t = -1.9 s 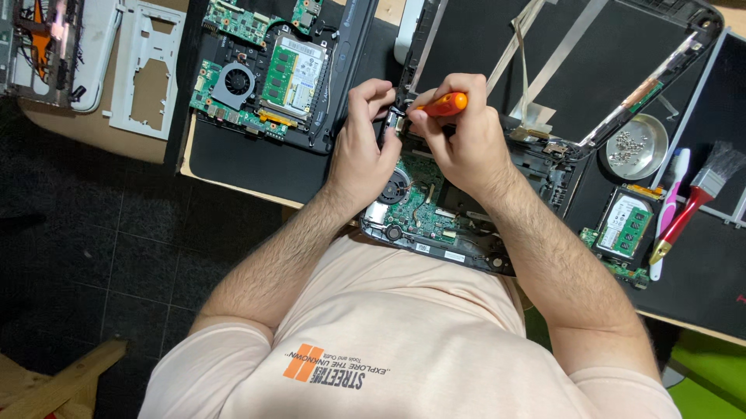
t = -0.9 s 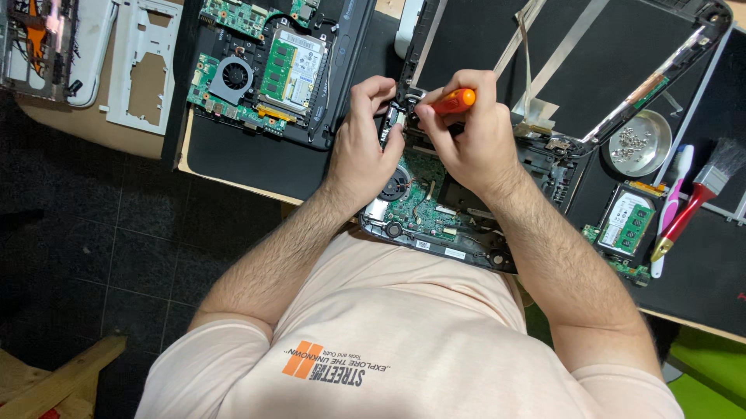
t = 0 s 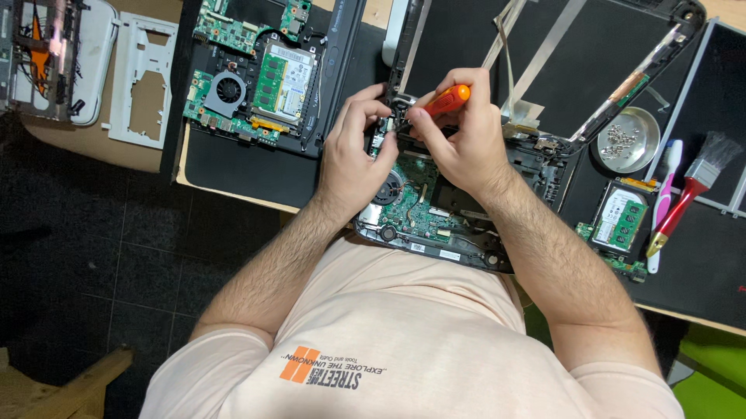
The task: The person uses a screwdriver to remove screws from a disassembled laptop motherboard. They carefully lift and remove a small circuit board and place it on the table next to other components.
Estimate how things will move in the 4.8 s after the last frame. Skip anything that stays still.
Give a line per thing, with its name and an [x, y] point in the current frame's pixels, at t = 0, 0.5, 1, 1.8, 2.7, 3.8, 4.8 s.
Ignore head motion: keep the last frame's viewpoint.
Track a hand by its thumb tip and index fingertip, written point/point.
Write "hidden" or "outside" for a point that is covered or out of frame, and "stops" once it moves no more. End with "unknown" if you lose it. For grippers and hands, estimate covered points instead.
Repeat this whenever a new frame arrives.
orange-handled screwdriver: [444, 102] [442, 110] [489, 134] [524, 135] [496, 154] [459, 238] [456, 236]
left hand: [387, 134]/[387, 116] [386, 138]/[387, 115] [379, 133]/[387, 115] [391, 172]/[395, 158] [400, 196]/[426, 187] [402, 214]/[403, 217] [407, 213]/[405, 215]
right hand: [414, 111]/[442, 94] [415, 122]/[436, 102] [457, 151]/[477, 125] [503, 131]/[514, 124] [463, 163]/[485, 151] [445, 232]/[441, 235] [442, 231]/[445, 240]

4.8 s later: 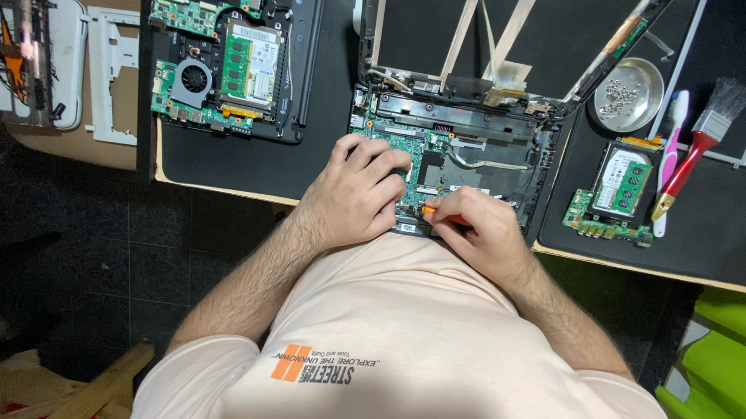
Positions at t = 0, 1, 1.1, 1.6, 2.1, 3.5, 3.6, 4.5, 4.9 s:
orange-handled screwdriver: [446, 215] [528, 213] [527, 211] [524, 211] [522, 212] [486, 238] [484, 237] [549, 243] [509, 248]
thin black cable with white connectors: [470, 201] [470, 201] [470, 201] [470, 201] [470, 201] [482, 200] [484, 191] [488, 205] [514, 206]
left hand: [394, 195]/[392, 198] [367, 170]/[392, 171] [367, 167]/[392, 168] [424, 196]/[422, 185] [432, 202]/[427, 204] [430, 198]/[426, 200] [429, 198]/[426, 201] [463, 196]/[456, 197] [481, 225]/[480, 221]
right hand: [432, 212]/[435, 220] [508, 203]/[548, 202] [509, 201]/[551, 199] [504, 200]/[547, 196] [490, 213]/[531, 201] [459, 221]/[474, 232] [458, 222]/[472, 232] [523, 229]/[513, 239] [494, 220]/[486, 217]

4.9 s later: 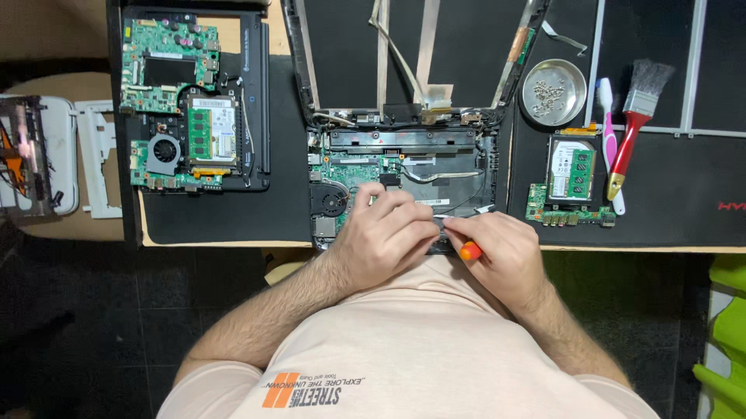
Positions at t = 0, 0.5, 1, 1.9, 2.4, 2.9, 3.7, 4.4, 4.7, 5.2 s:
orange-handled screwdriver: [469, 250] [533, 258] [559, 251] [560, 245] [550, 204] [540, 181] [520, 183] [526, 185] [507, 201] [488, 195]
thin black cable with white connectors: [464, 211] [515, 240] [538, 228] [533, 226] [542, 226] [553, 226] stops
left hand: [436, 233]/[436, 230] [399, 221]/[401, 209] [406, 222]/[407, 219] [396, 222]/[390, 227] [325, 187]/[312, 192] [306, 184]/[310, 172] [362, 197]/[379, 196] [388, 216]/[395, 212] [413, 229]/[415, 220] [409, 231]/[414, 219]
right hand: [449, 226]/[443, 224] [518, 237]/[514, 227] [548, 232]/[549, 224] [543, 231]/[549, 227] [539, 197]/[522, 196] [533, 163]/[531, 172] [507, 169]/[503, 172] [520, 176]/[504, 175] [517, 204]/[486, 188] [482, 196]/[469, 194]

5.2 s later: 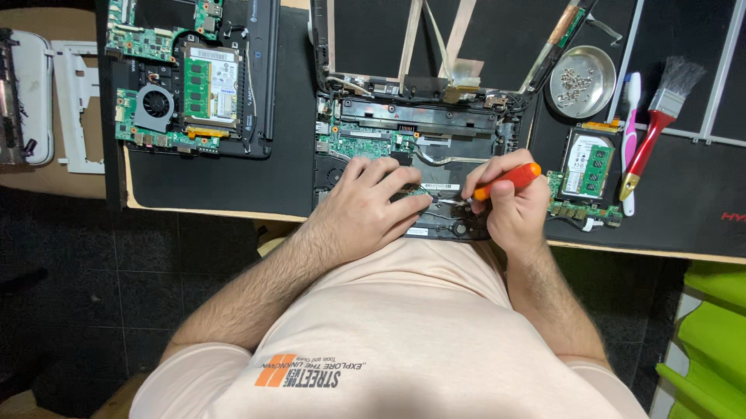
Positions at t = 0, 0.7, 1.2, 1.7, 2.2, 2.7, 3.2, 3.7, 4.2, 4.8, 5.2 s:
orange-handled screwdriver: [506, 183] [477, 181] [468, 187] [474, 183] [477, 182] [474, 176] [476, 174] [497, 172] [513, 179] [462, 193] [462, 192]
left hand: [418, 213]/[424, 201] [418, 212]/[415, 202] [418, 212]/[416, 200] [418, 213]/[415, 201] [418, 213]/[415, 201] [418, 214]/[414, 202] [418, 213]/[412, 204] [418, 214]/[414, 202] [380, 192]/[382, 191] [343, 165]/[344, 167] [344, 165]/[344, 167]
right hand: [502, 183]/[484, 180] [449, 189]/[482, 159] [439, 192]/[466, 166] [448, 186]/[479, 161] [451, 187]/[482, 159] [450, 184]/[484, 147] [452, 185]/[483, 143] [465, 180]/[509, 132] [464, 182]/[493, 185] [430, 198]/[452, 200] [433, 201]/[453, 198]

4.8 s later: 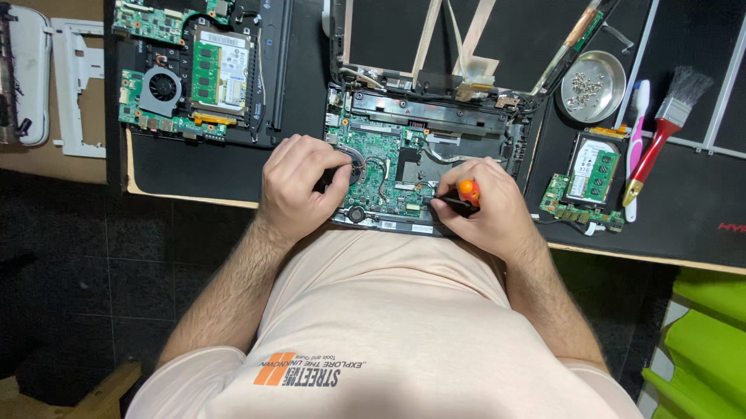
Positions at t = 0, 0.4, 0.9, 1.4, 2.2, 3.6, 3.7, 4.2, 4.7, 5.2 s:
orange-handled screwdriver: [469, 192] [468, 191] [466, 191] [474, 188] [478, 188] [486, 190] [466, 193] [438, 205] [428, 219] [422, 217]
left hand: [351, 159]/[353, 161] [352, 159]/[352, 161] [350, 158]/[351, 162] [363, 171]/[369, 154] [344, 155]/[347, 155] [349, 189]/[347, 173] [350, 186]/[347, 172] [347, 180]/[348, 170] stops
right hand: [436, 196]/[458, 198] [438, 199]/[459, 197] [442, 192]/[455, 194] [445, 190]/[465, 197] [448, 187]/[469, 196] [464, 191]/[465, 196] [440, 199]/[447, 190] [406, 205]/[419, 196] [401, 216]/[408, 201] [411, 229]/[417, 222]

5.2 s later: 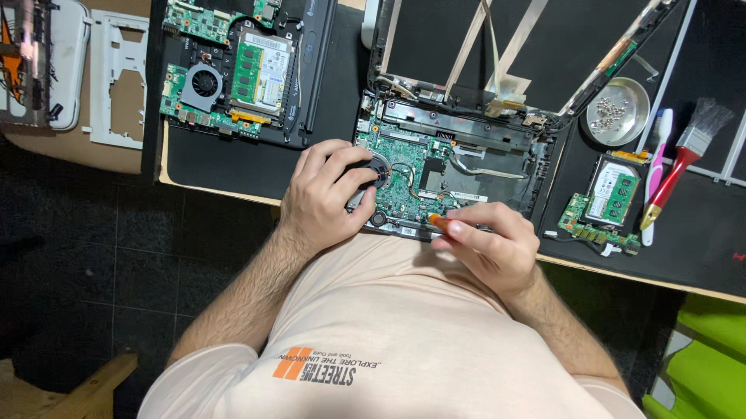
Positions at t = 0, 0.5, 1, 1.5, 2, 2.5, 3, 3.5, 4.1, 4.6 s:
orange-handled screwdriver: [448, 226] [447, 233] [450, 231] [450, 226] [452, 229] [453, 227] [454, 225] [455, 216] [462, 204] [480, 202]
right hand: [435, 236]/[444, 230] [444, 236]/[430, 224] [446, 240]/[438, 215] [450, 229]/[439, 221] [455, 231]/[444, 207] [455, 226]/[448, 218] [466, 230]/[442, 204] [442, 226]/[445, 208] [463, 210]/[463, 191] [490, 205]/[486, 186]

